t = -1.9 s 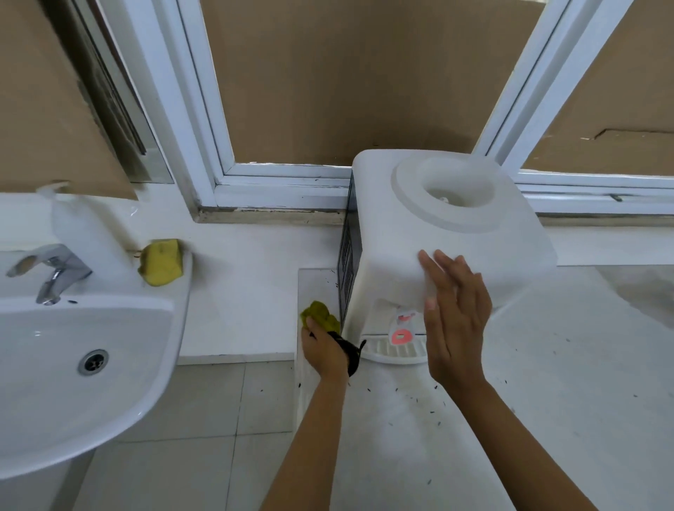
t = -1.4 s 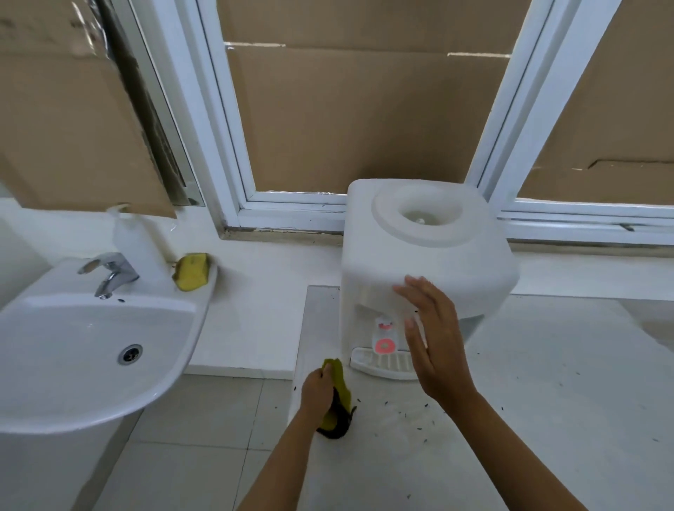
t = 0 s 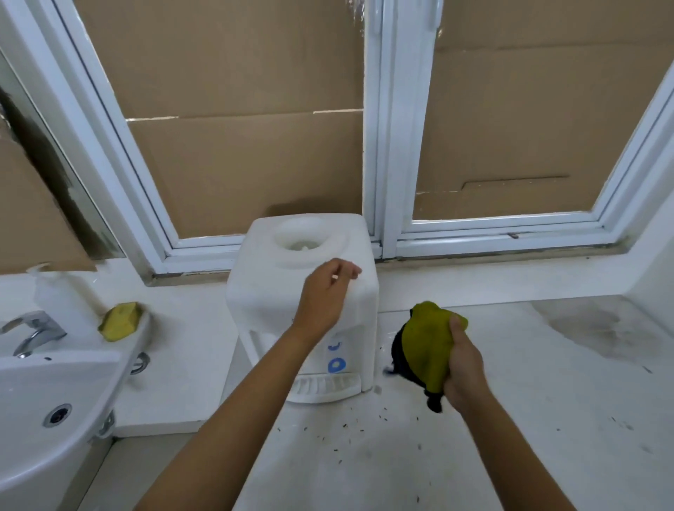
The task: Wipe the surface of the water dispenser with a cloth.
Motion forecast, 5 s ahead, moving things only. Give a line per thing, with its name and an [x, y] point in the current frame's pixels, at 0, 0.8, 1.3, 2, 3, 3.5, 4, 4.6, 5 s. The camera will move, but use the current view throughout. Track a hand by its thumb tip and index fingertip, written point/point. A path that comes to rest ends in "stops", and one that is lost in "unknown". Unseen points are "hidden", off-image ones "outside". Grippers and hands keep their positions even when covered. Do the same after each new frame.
yellow-green cloth with black trim: [424, 348] [376, 324] [375, 261] [372, 241] [383, 281] [370, 364] [371, 354] [379, 299] [374, 290]
left hand: [346, 265]/[361, 273] [348, 234]/[343, 229] [355, 222]/[355, 215] [354, 230]/[345, 218] [354, 233]/[345, 222] [353, 232]/[344, 226] [351, 232]/[342, 230] [352, 233]/[343, 228] [357, 230]/[351, 220]
right hand: [454, 316]/[437, 328] [377, 319]/[367, 316] [377, 262]/[369, 256] [379, 236]/[359, 243] [383, 289]/[379, 278] [383, 341]/[372, 347] [381, 337]/[369, 333] [387, 283]/[378, 276] [381, 269]/[369, 275]

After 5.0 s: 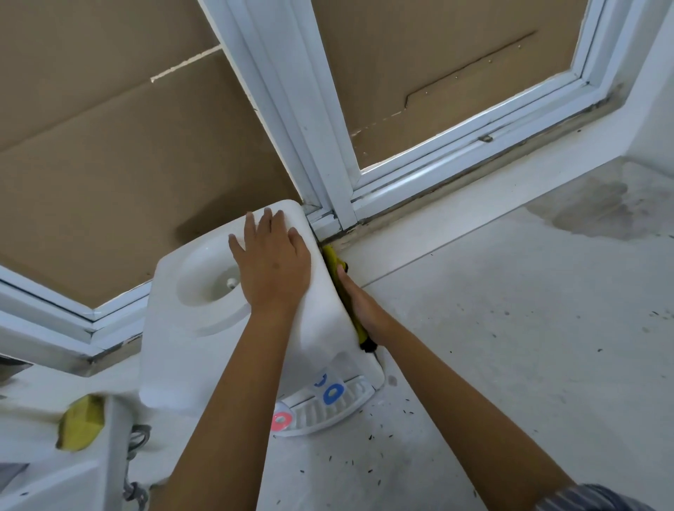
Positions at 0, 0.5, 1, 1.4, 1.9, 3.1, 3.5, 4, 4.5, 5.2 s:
yellow-green cloth with black trim: [342, 290] [328, 262] [344, 293] [330, 262] [344, 292] [353, 347] [369, 380] [363, 389] [391, 424] [436, 413]
left hand: [287, 231]/[276, 215] [299, 231]/[284, 208] [298, 232]/[284, 209] [298, 231]/[285, 209] [299, 232]/[285, 210] [144, 321]/[149, 296] [151, 388]/[145, 366] [135, 406]/[131, 382] [221, 466]/[230, 460] [414, 397]/[411, 371]
right hand: [340, 265]/[331, 270] [325, 238]/[310, 243] [341, 275]/[336, 268] [324, 244]/[314, 233] [343, 273]/[339, 266] [365, 319]/[355, 300] [373, 336]/[363, 339] [374, 348]/[369, 338] [399, 374]/[379, 380] [442, 369]/[418, 373]

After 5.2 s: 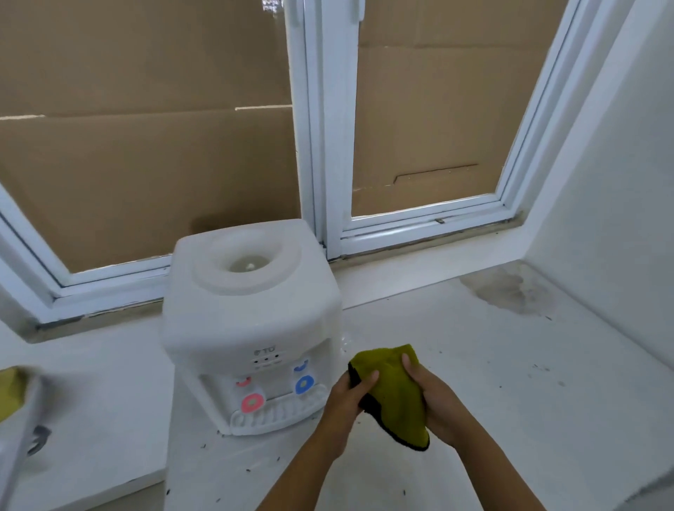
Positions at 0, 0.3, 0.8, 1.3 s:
yellow-green cloth with black trim: [395, 393] [408, 386] [378, 357] [360, 340]
left hand: [383, 375]/[377, 364] [396, 360]/[389, 355] [358, 347]/[353, 341] [362, 352]/[351, 343]
right hand: [405, 356]/[384, 363] [414, 350]/[404, 354] [380, 334]/[377, 338] [382, 346]/[375, 338]

